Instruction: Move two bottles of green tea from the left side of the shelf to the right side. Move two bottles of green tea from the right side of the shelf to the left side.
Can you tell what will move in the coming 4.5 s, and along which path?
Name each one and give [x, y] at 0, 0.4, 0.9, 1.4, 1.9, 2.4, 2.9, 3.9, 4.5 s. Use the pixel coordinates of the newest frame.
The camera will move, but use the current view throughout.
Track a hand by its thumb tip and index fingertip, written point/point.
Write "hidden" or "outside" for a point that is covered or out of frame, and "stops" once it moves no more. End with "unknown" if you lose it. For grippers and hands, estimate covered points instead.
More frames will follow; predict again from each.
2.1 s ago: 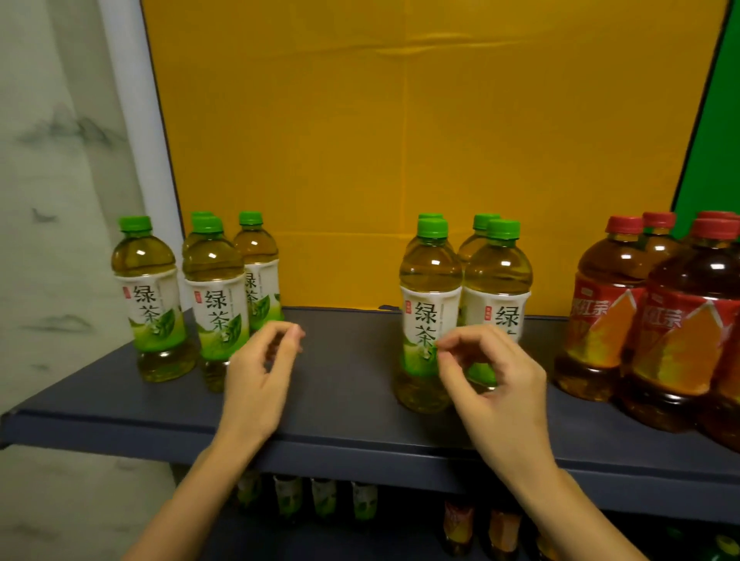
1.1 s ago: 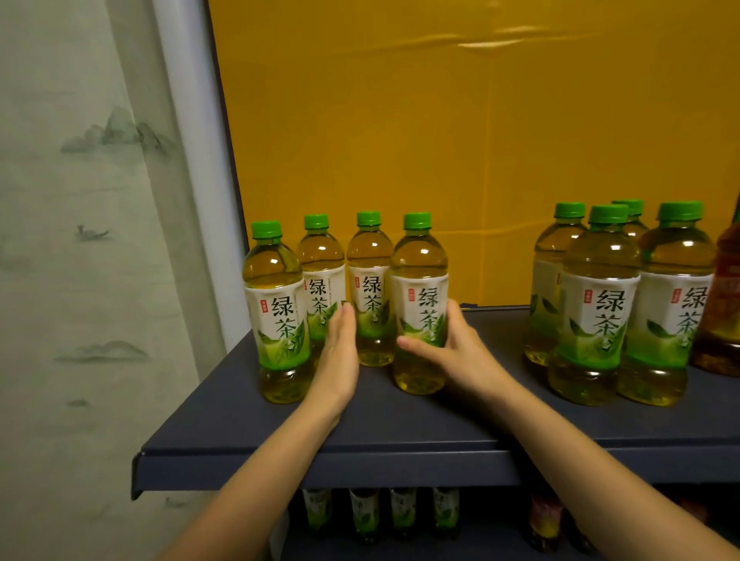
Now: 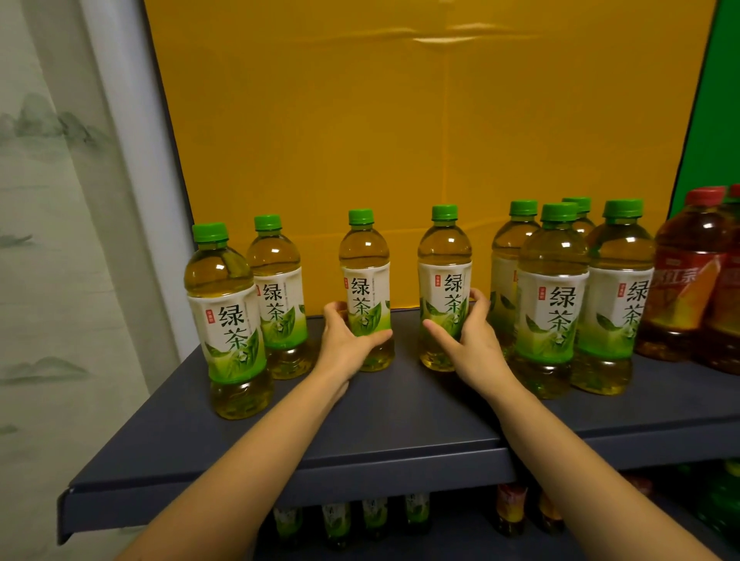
green tea bottle: [444, 289] [455, 289] [460, 287] [460, 280] stops
green tea bottle: [367, 290] [401, 294] [407, 293] [410, 282] stops
green tea bottle: [277, 297] [277, 297] [277, 297] [277, 297] [277, 297] [281, 298] [372, 309] [481, 310] [479, 308]
green tea bottle: [227, 323] [227, 323] [227, 323] [227, 323] [227, 323] [223, 323] [232, 332] [418, 313] [415, 313]
left hand: [392, 332]/[350, 301] [435, 334]/[391, 304] [432, 321]/[399, 304] [404, 332]/[378, 311] [260, 365]/[189, 329] [264, 367]/[222, 344] [277, 386]/[243, 358] [457, 374]/[421, 331] [447, 370]/[405, 319]
right hand: [425, 321]/[468, 280] [436, 319]/[481, 281] [440, 317]/[483, 282] [430, 344]/[484, 285] [298, 352]/[321, 301] [259, 345]/[296, 315] [350, 372]/[367, 322] [455, 366]/[487, 316] [455, 361]/[488, 311]

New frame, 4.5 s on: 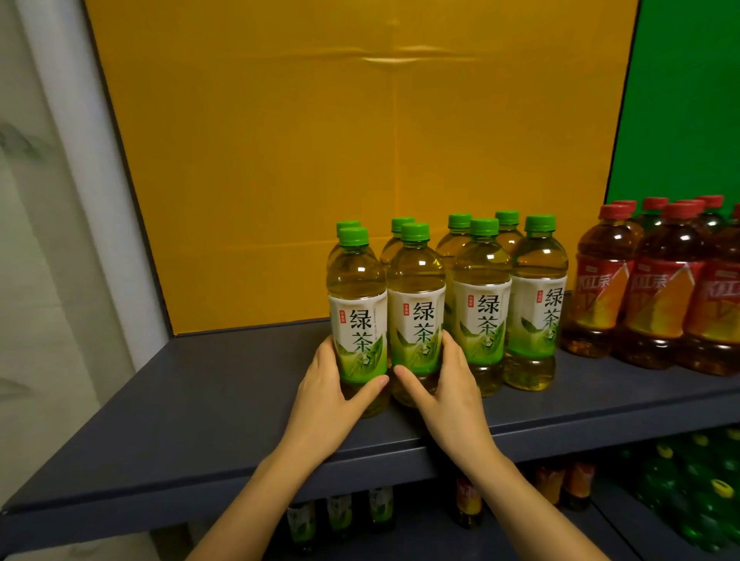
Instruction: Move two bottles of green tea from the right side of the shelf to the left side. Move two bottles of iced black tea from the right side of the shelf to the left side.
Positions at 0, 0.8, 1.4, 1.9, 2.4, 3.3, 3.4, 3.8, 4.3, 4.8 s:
iced black tea bottle: [601, 282] [601, 282] [601, 282] [586, 284] [572, 282] [553, 279] [552, 279] [552, 280] [581, 270] [581, 270]
iced black tea bottle: [661, 288] [661, 288] [666, 287] [660, 286] [637, 280] [603, 279] [602, 279] [606, 279] [637, 266] [637, 266]
iced black tea bottle: hidden hidden [693, 271] [693, 271] [693, 271] [693, 271] [693, 271] [693, 271] [693, 271] [670, 277]
iced black tea bottle: [719, 293] [719, 293] [719, 293] [719, 293] [719, 293] [719, 293] [719, 293] [719, 293] [719, 293] outside
left hand: [387, 375]/[350, 328] [609, 386]/[592, 367] [611, 319]/[555, 285] [613, 319]/[569, 296] [600, 310]/[544, 293] [578, 310]/[532, 295] [579, 311]/[530, 295] [578, 311]/[533, 294] [679, 324]/[656, 277] [703, 306]/[636, 275]
right hand: [394, 366]/[426, 318] [670, 370]/[663, 345] [672, 342]/[696, 297] [653, 338]/[694, 294] [621, 328]/[664, 289] [597, 323]/[621, 283] [597, 323]/[619, 284] [598, 323]/[619, 282] outside [738, 328]/outside

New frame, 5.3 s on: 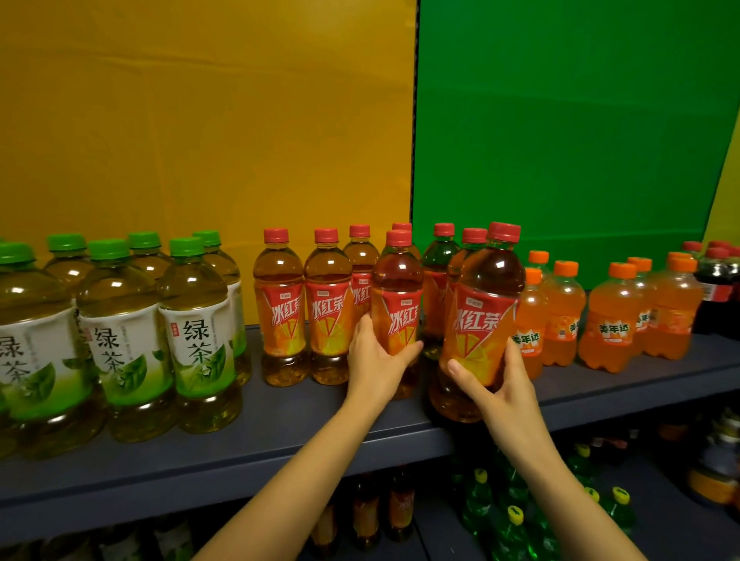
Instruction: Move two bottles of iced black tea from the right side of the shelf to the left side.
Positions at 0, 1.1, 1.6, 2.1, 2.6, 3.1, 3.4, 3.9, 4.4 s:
iced black tea bottle: [398, 313] [282, 329] stops
iced black tea bottle: [482, 324] [340, 326] stops
left hand: [423, 339]/[384, 311] [310, 364]/[269, 327] [313, 363]/[268, 320] [405, 335]/[365, 297] [395, 325]/[344, 294] [387, 322]/[332, 303] [380, 321]/[331, 301] [380, 324]/[337, 304] [410, 327]/[409, 309]
right hand: [447, 363]/[474, 318] [321, 374]/[353, 331] [358, 355]/[367, 322] [402, 326]/[411, 295] [394, 318]/[412, 291] [384, 324]/[406, 304] [385, 325]/[411, 304] [390, 328]/[418, 306] [448, 341]/[455, 306]

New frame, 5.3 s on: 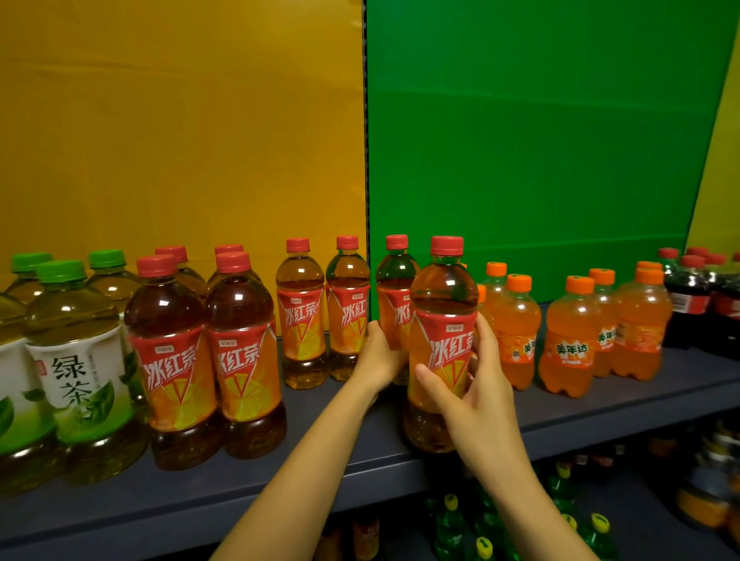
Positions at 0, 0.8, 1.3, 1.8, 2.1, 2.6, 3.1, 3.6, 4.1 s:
iced black tea bottle: [398, 309] [336, 344] [325, 344] [314, 347] stops
iced black tea bottle: [442, 344] [400, 342] [384, 336] [371, 336] stops
left hand: [417, 334]/[394, 321] [363, 386]/[332, 347] [348, 380]/[289, 326] [326, 406]/[291, 345] [265, 397]/[144, 344] [244, 391]/[159, 340] [242, 385]/[163, 343] [245, 376]/[167, 338] [246, 376]/[170, 334]
right hand: [412, 365]/[464, 302] [374, 367]/[417, 303] [360, 358]/[401, 307] [338, 363]/[387, 304] [321, 388]/[381, 310] [315, 386]/[380, 311] [332, 361]/[366, 309] [336, 356]/[352, 317] [335, 357]/[356, 315]

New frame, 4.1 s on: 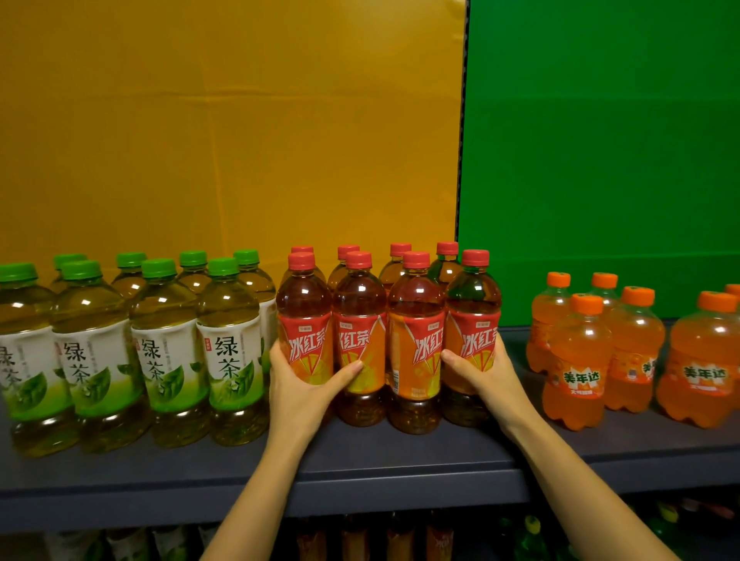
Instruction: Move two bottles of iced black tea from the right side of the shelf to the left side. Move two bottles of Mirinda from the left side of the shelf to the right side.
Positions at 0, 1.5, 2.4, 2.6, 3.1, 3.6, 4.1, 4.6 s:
Mirinda orange soda bottle: [578, 362] [578, 362] [551, 348] [532, 340] [513, 329] [509, 323] [504, 323] [511, 316]
Mirinda orange soda bottle: [631, 349] [631, 349] [632, 349] [618, 350] [609, 351] stops
left hand: [363, 368]/[292, 325] [444, 379]/[442, 362] [583, 371]/[546, 337] [565, 359]/[521, 329] [547, 349]/[505, 321] [547, 338]/[505, 314] [537, 349]/[499, 319] [540, 331]/[485, 292]
right hand: [440, 358]/[457, 319] [548, 370]/[550, 343] [627, 369]/[662, 321] [617, 368]/[646, 326] [615, 369]/[637, 329] [571, 271]/[564, 237] [560, 318]/[541, 286] [576, 295]/[550, 263]

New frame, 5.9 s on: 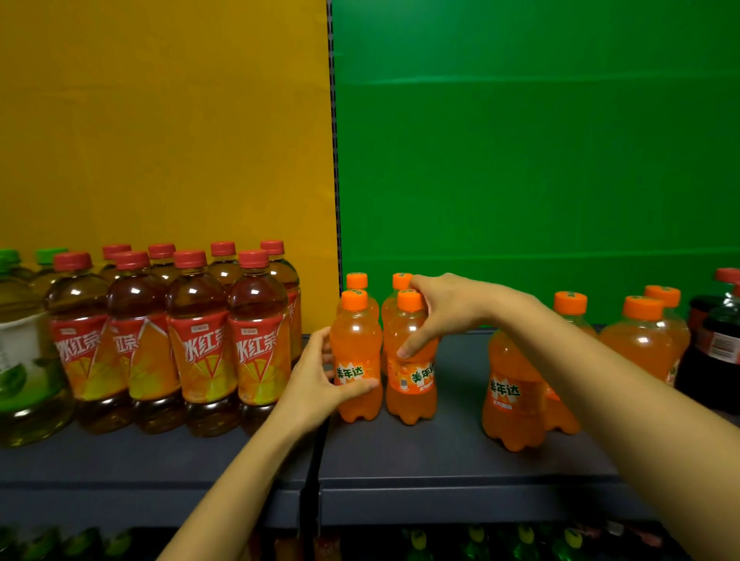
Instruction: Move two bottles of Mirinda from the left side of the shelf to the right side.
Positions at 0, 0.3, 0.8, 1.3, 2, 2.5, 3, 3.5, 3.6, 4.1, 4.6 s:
Mirinda orange soda bottle: [516, 379] [516, 379] [516, 379] [516, 379] [519, 369] [489, 340] [471, 327] [461, 325] [461, 325] [478, 330] [496, 332]
Mirinda orange soda bottle: [567, 363] [567, 363] [567, 363] [567, 363] [567, 360] [538, 341] [511, 327] [498, 323] [499, 323] [519, 329] [538, 332]
left hand: [377, 378]/[346, 322] [373, 388]/[347, 336] [377, 391]/[348, 342] [377, 372]/[361, 326] [541, 411]/[519, 358] [506, 371]/[468, 338] [485, 353]/[448, 324] [470, 352]/[435, 322] [469, 352]/[434, 322] [483, 363]/[453, 321] [678, 435]/[603, 356]
right hand: [396, 353]/[402, 299] [390, 355]/[425, 285] [387, 384]/[420, 334] [432, 403]/[448, 346] [558, 399]/[588, 345] [522, 368]/[563, 331] [489, 350]/[524, 330] [484, 358]/[510, 329] [484, 358]/[510, 329] [502, 367]/[521, 323] [694, 420]/[681, 402]

